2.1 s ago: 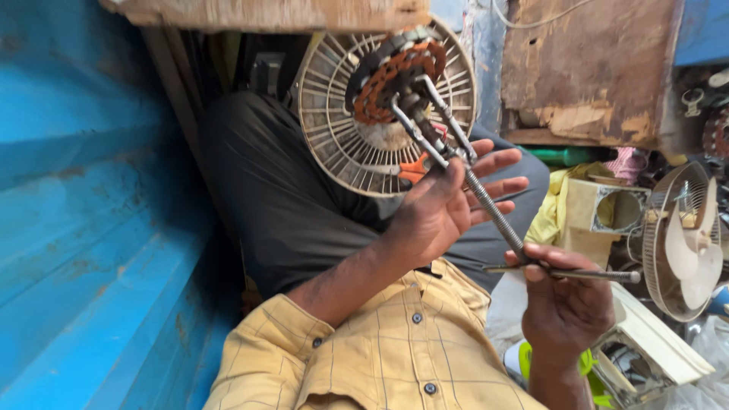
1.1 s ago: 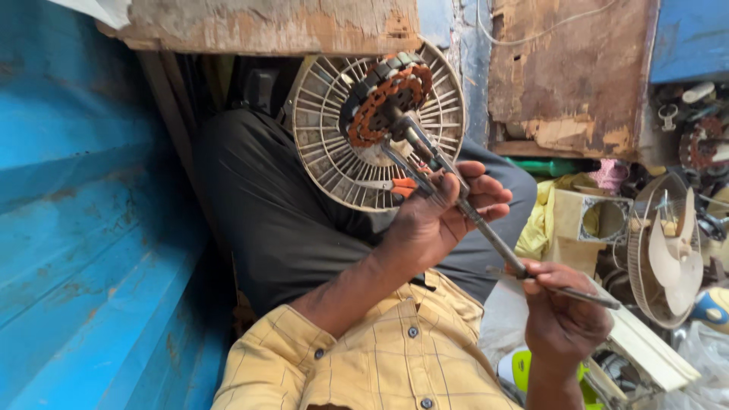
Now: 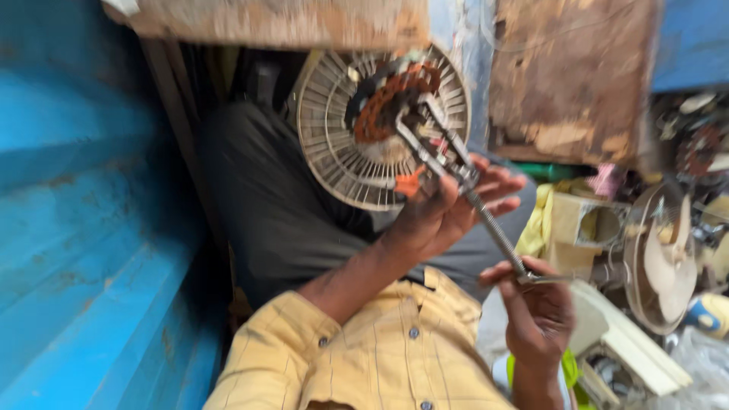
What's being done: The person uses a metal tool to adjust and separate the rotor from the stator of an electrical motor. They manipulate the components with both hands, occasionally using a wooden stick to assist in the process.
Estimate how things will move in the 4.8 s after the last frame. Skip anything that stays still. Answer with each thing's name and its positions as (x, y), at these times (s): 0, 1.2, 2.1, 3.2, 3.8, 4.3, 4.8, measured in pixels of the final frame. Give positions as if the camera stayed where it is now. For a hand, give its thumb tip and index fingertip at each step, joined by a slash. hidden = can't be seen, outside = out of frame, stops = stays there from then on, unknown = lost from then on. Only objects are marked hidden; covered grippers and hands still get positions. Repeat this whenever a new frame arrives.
metal bearing puller with T-handle: (472, 196) (474, 198) (473, 201) (463, 200) (451, 187) (453, 196) (458, 193)
grey metal pipe: hidden hidden hidden hidden hidden (408, 32) (393, 108)
left hand: (445, 185)/(478, 172) (438, 184)/(478, 173) (435, 184)/(474, 176) (424, 171)/(494, 171) unknown
right hand: (508, 287)/(525, 260) (512, 284)/(527, 285) (516, 281)/(522, 281) (501, 295)/(511, 275) (500, 270)/(498, 245) (503, 268)/(505, 240) (532, 252)/(517, 241)

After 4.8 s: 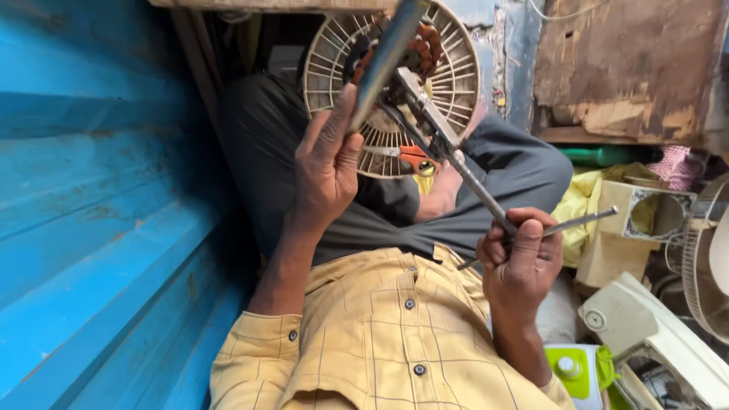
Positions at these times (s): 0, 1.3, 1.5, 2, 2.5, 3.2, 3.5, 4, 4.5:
metal bearing puller with T-handle: (459, 163) (464, 165) (462, 171) (458, 176) (458, 177) (456, 183) (455, 178) (455, 182) (455, 187)
motor stator with copper windings: (395, 55) (396, 60) (395, 59) (400, 70) (403, 73) (407, 85) stops
grey metal pipe: (378, 71) (407, 92) (407, 63) (426, 101) (445, 96) (423, 119) (421, 125) hidden hidden
left hand: (365, 131)/(355, 85) (372, 128)/(396, 71) (365, 129)/(390, 76) (378, 130)/(416, 80) (393, 147)/(419, 101) (372, 151)/(420, 110) (368, 148)/(419, 109) unknown
right hand: (533, 224)/(520, 213) (541, 237)/(519, 236) (537, 240)/(514, 237) (523, 238)/(502, 237) (518, 240)/(499, 241) (507, 238)/(490, 241) (506, 238)/(490, 240) (509, 240)/(491, 243) (514, 245)/(495, 246)

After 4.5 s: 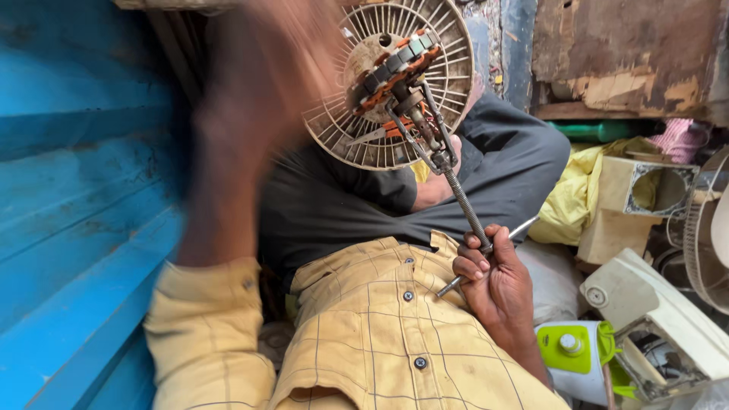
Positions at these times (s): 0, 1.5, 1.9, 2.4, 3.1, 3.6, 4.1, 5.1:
metal bearing puller with T-handle: (450, 175) (456, 162) (456, 155) (457, 155) (458, 156) (465, 164) (462, 145) (475, 119)
motor stator with copper windings: (394, 72) (379, 69) (378, 68) (377, 66) (379, 67) (380, 72) (378, 58) (377, 55)
left hand: (335, 36)/(331, 39) (453, 140)/(444, 140) (459, 132)/(450, 133) (459, 132)/(450, 135) (459, 132)/(448, 136) (460, 141)/(452, 142) (466, 133)/(451, 125) (474, 100)/(456, 104)
right hand: (510, 231)/(491, 233) (495, 222)/(475, 216) (493, 221)/(497, 209) (504, 238)/(521, 211) (491, 217)/(501, 200) (548, 224)/(577, 205) (489, 211)/(513, 181) (536, 192)/(550, 141)

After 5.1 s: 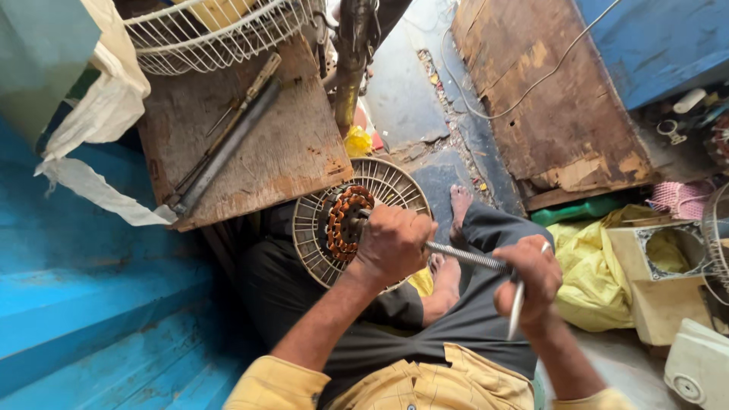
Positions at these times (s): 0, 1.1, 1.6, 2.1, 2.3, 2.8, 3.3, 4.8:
metal bearing puller with T-handle: (434, 247) (438, 250) (444, 256) (441, 254) (444, 257) (442, 259) (437, 251) (444, 266)
motor stator with copper windings: (346, 221) (346, 221) (350, 227) (347, 228) (352, 227) (350, 225) (343, 222) (341, 242)
left hand: (433, 231)/(419, 238) (422, 239)/(425, 241) (428, 241)/(429, 243) (427, 235)/(421, 243) (431, 241)/(426, 246) (430, 243)/(422, 248) (424, 237)/(419, 240) (428, 249)/(425, 257)
right hand: (496, 299)/(499, 251) (474, 302)/(485, 253) (522, 294)/(509, 258) (542, 284)/(562, 251) (507, 296)/(512, 263) (523, 256)/(492, 263) (518, 247)/(479, 254) (522, 302)/(525, 260)

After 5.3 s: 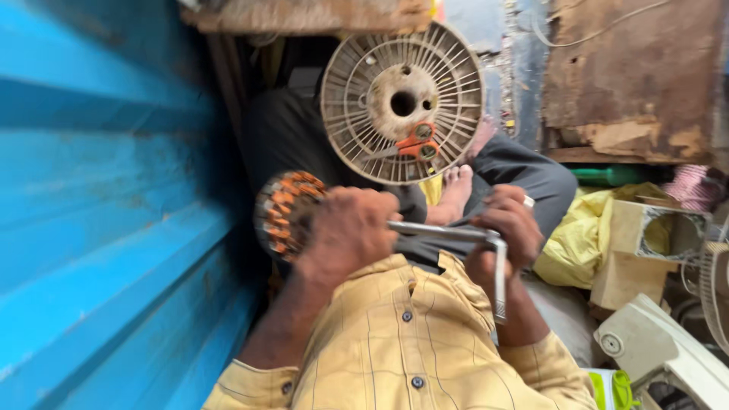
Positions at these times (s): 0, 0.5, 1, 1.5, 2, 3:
metal bearing puller with T-handle: (401, 227) (379, 216) (377, 184) (370, 169) (372, 173) (370, 176)
motor stator with copper windings: (292, 214) (284, 208) (275, 160) (274, 144) (271, 160) (261, 165)
left hand: (392, 217)/(382, 221) (377, 224)/(355, 213) (347, 181)/(344, 184) (352, 150)/(345, 167) (374, 178)/(358, 158) (350, 159)/(345, 170)
right hand: (491, 254)/(482, 217) (464, 243)/(444, 207) (448, 198)/(433, 181) (443, 184)/(428, 170) (453, 199)/(435, 172) (444, 179)/(435, 166)

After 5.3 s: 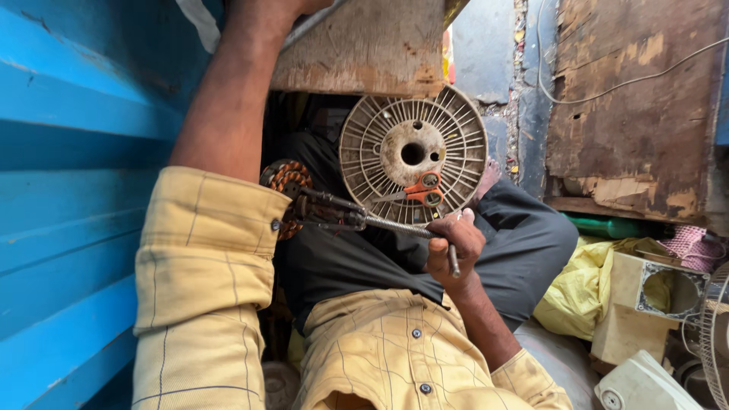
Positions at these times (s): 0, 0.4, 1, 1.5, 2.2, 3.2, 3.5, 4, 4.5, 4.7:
metal bearing puller with T-handle: (371, 220) (370, 221) (379, 217) (380, 220) (378, 225) (380, 224) (378, 222) (382, 221) (384, 215) (385, 215)
motor stator with copper windings: (286, 196) (280, 201) (282, 193) (282, 196) (282, 207) (290, 211) (288, 209) stops
screwdriver with pale yellow handle: hidden hidden (215, 256) (235, 294) (276, 311) (279, 297) (271, 305) (273, 293) (283, 298) (276, 299)
right hand: (433, 238)/(432, 230) (433, 235)/(433, 227) (446, 229)/(438, 220) (445, 231)/(438, 221) (439, 240)/(438, 226) (459, 259)/(438, 223) (466, 257)/(439, 223) (466, 252)/(442, 220) (475, 248)/(448, 212) (479, 252)/(448, 214)

